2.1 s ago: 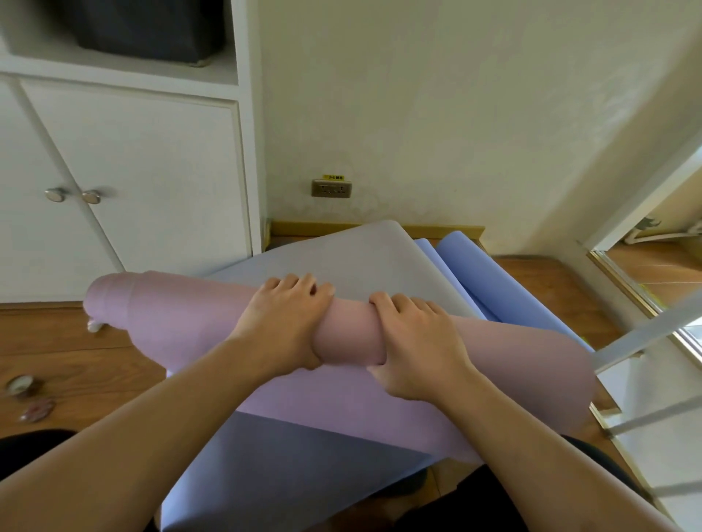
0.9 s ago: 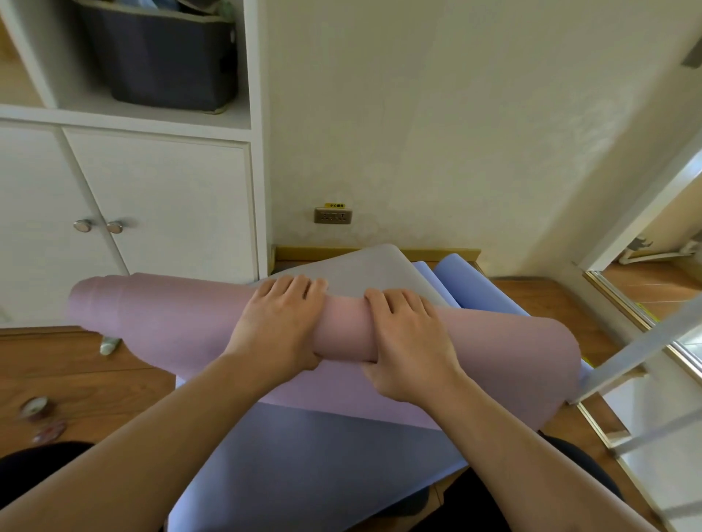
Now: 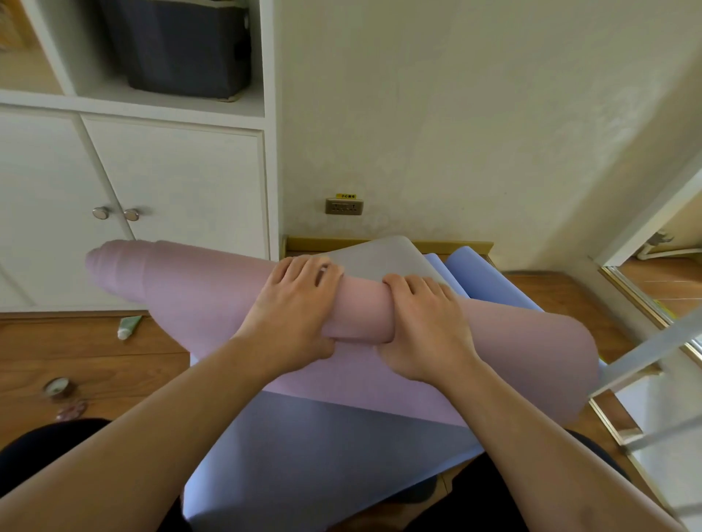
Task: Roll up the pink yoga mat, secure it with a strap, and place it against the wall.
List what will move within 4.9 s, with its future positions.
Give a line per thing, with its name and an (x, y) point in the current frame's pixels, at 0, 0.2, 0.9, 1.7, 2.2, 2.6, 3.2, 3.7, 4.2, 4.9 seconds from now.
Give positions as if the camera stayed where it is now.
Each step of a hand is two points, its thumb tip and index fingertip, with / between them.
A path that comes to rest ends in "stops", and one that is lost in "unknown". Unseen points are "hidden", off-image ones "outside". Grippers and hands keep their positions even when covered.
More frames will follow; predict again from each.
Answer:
pink yoga mat: (356, 318) (355, 320) (348, 314) (342, 319) (344, 310) (345, 320) (347, 318) (343, 317) (338, 317) (345, 319)
left hand: (328, 346)/(334, 278) (329, 342)/(329, 280) (316, 340)/(319, 281) (326, 345)/(329, 284) (319, 341)/(324, 279) (324, 366)/(321, 280) (321, 366)/(322, 277) (321, 358)/(321, 283) (321, 347)/(321, 285) (325, 354)/(331, 281)
right hand: (381, 341)/(388, 290) (376, 342)/(380, 288) (371, 344)/(381, 282) (369, 362)/(377, 290) (365, 363)/(382, 272) (372, 353)/(377, 291) (372, 351)/(375, 293) (371, 352)/(374, 293) (367, 358)/(370, 285) (373, 351)/(372, 293)

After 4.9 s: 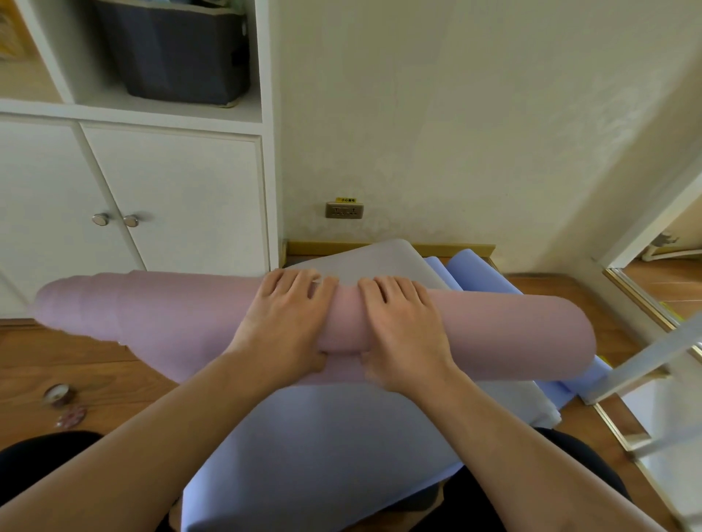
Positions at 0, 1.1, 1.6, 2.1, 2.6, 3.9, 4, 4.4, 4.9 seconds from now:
pink yoga mat: (342, 325) (341, 327) (339, 334) (338, 336) (340, 338) (326, 223) (320, 213) (316, 217) (330, 237)
left hand: (322, 360)/(328, 286) (319, 364)/(325, 293) (332, 365)/(334, 296) (332, 361)/(337, 294) (331, 366)/(333, 295) (308, 275)/(282, 224) (304, 261)/(262, 222) (284, 259)/(278, 253) (256, 279)/(278, 256)
right hand: (370, 357)/(370, 298) (361, 365)/(363, 291) (345, 375)/(352, 287) (338, 367)/(347, 289) (352, 363)/(352, 293) (350, 269)/(382, 222) (344, 270)/(381, 231) (345, 286)/(379, 254) (360, 280)/(398, 254)

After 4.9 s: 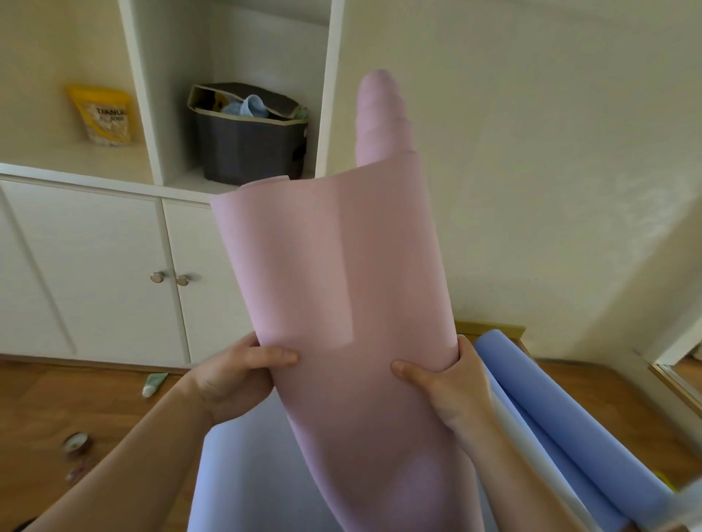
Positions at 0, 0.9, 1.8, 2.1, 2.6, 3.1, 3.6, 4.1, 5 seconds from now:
pink yoga mat: (367, 324) (374, 365) (368, 422) (355, 421) (356, 419) (361, 422) (359, 424) (365, 404) (382, 320)
left hand: (298, 363)/(318, 338) (350, 397)/(351, 335) (332, 449)/(352, 372) (338, 455)/(348, 377) (342, 449)/(348, 375) (335, 452)/(350, 378) (331, 454)/(346, 366) (343, 432)/(353, 368) (312, 416)/(332, 385)
right hand: (392, 368)/(430, 344) (396, 405)/(406, 350) (397, 456)/(389, 388) (396, 470)/(381, 379) (385, 469)/(379, 366) (371, 460)/(374, 373) (383, 454)/(378, 380) (381, 444)/(385, 365) (412, 380)/(444, 331)

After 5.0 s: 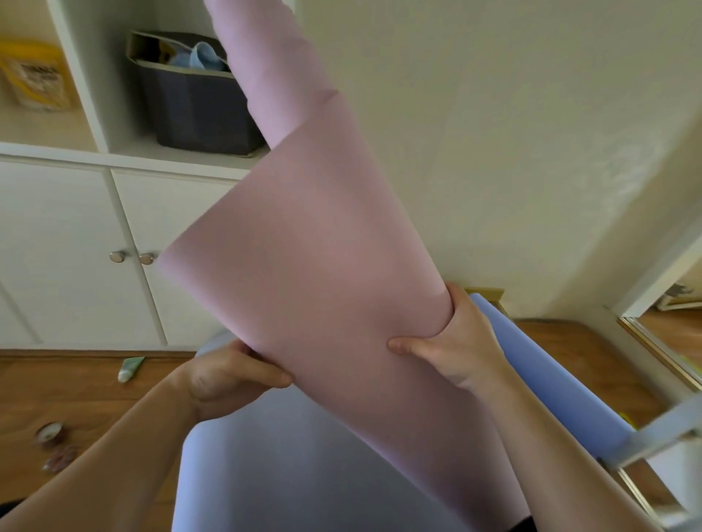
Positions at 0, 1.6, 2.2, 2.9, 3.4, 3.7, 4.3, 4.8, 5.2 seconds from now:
pink yoga mat: (356, 285) (343, 284) (347, 263) (341, 321) (332, 331) (317, 297) (264, 303) (233, 284) (190, 269)
left hand: (287, 388)/(308, 356) (332, 480)/(332, 439) (322, 368)/(318, 376) (303, 387)/(341, 307) (308, 383)/(322, 303) (304, 350)/(270, 280) (264, 292)/(265, 277) (227, 275)/(217, 261) (211, 272)/(183, 261)
right hand: (389, 344)/(422, 293) (389, 325)/(427, 266) (371, 334)/(410, 273) (354, 369)/(379, 319) (341, 401)/(355, 328) (332, 362)/(357, 306) (336, 312)/(346, 287) (365, 409)/(352, 407) (287, 410)/(299, 368)

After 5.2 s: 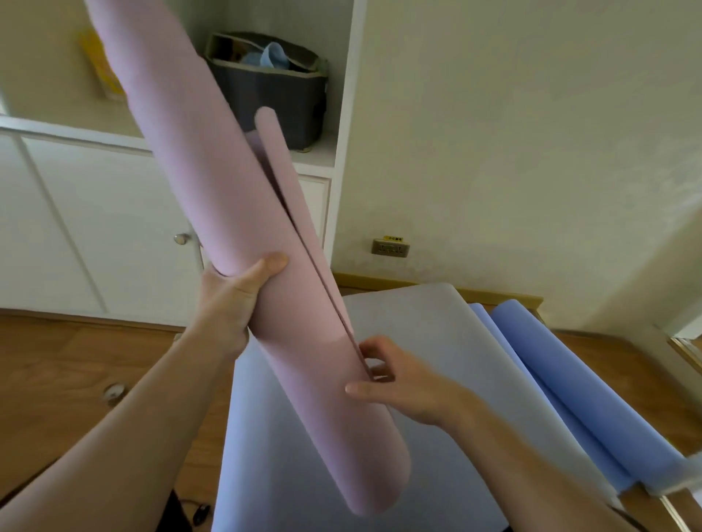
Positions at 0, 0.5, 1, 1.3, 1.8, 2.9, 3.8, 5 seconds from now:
pink yoga mat: (263, 252) (148, 220) outside (36, 254) (70, 314) (98, 341) (124, 357) (119, 354)
left hand: (283, 257)/(255, 245) (194, 249)/(135, 202) (40, 329)/outside (74, 352)/(0, 289) (97, 329)/(32, 280) (137, 329)/(68, 270) (84, 258)/(72, 248) (67, 269)/(105, 230)
right hand: (344, 388)/(351, 352) (172, 319)/(216, 229) (26, 374)/(82, 264) (59, 375)/(77, 302) (85, 370)/(111, 291) (92, 211)/(95, 230) (149, 241)/(127, 261) (162, 322)/(139, 255)

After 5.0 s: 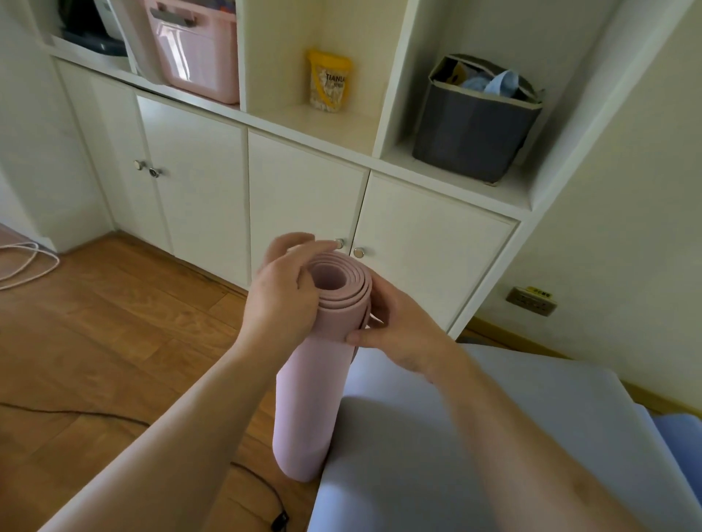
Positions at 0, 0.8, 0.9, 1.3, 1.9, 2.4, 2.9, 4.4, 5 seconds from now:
pink yoga mat: (315, 367) (317, 380) (318, 382) (319, 386) (332, 375) (610, 469) outside outside outside
left hand: (296, 272)/(335, 244) (363, 284)/(357, 243) (364, 287)/(359, 245) (362, 297)/(349, 258) (380, 264)/(345, 227) outside outside outside outside
right hand: (352, 344)/(346, 270) (381, 294)/(385, 310) (382, 294)/(383, 313) (387, 321)/(375, 339) (328, 325)/(386, 293) outside outside outside outside

